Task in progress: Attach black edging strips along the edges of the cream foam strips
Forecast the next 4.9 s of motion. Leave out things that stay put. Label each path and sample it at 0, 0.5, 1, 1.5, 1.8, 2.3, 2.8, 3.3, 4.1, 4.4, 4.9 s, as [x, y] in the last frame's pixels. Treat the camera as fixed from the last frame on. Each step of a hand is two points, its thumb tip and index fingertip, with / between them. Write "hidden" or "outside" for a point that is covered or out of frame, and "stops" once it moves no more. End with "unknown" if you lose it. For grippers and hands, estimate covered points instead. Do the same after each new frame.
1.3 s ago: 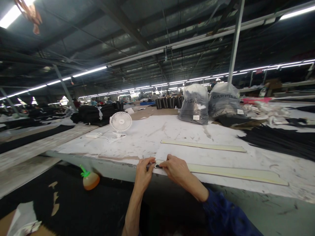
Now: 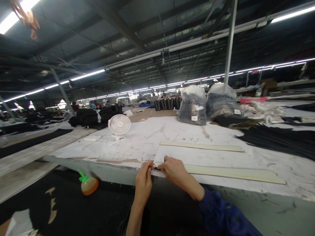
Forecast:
black edging strip: [157, 168] [159, 169] [172, 166] [178, 170] [178, 171] [179, 171] [198, 172] [213, 172] [214, 173] [213, 171] [217, 174]
left hand: [150, 167]/[154, 163] [152, 170]/[157, 163] [152, 171]/[160, 164] [152, 173]/[164, 167] [152, 174]/[163, 168] [140, 167]/[142, 158] [168, 174]/[176, 166] [167, 175]/[180, 171] [195, 172]/[204, 166] [194, 172]/[205, 166] [196, 175]/[211, 173]
right hand: [163, 167]/[158, 170] [163, 167]/[158, 168] [175, 164]/[171, 165] [186, 167]/[178, 169] [185, 169]/[178, 170] [185, 169]/[178, 170] [188, 168]/[179, 169] [213, 170]/[202, 170] [213, 171]/[202, 170] [233, 169]/[222, 168] [243, 175]/[231, 172]

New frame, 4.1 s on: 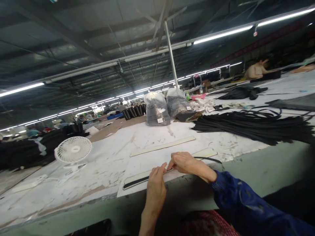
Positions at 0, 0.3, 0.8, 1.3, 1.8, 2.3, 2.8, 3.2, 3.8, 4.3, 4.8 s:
left hand: [160, 174]/[167, 165] [160, 174]/[168, 164] [162, 175]/[174, 168] [175, 166]/[183, 160] [182, 166]/[190, 158] [184, 166]/[195, 161] [184, 166]/[195, 161] [185, 166]/[195, 161] [186, 170]/[196, 162] [184, 168]/[196, 161] [185, 166]/[196, 161]
right hand: [174, 165]/[167, 169] [187, 158]/[180, 160] [194, 159]/[187, 161] [194, 159]/[188, 162] [211, 151]/[205, 151] [218, 153]/[215, 153] [218, 154]/[214, 153] [218, 150]/[217, 149] [208, 151]/[206, 152] [214, 154]/[211, 152] [214, 154]/[211, 152]

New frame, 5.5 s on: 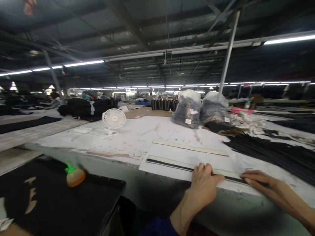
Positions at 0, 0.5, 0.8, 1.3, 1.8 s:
left hand: [212, 184]/[224, 181] [148, 159]/[151, 160] [148, 160]/[150, 160] [149, 160]/[150, 161] [147, 159]/[150, 157]

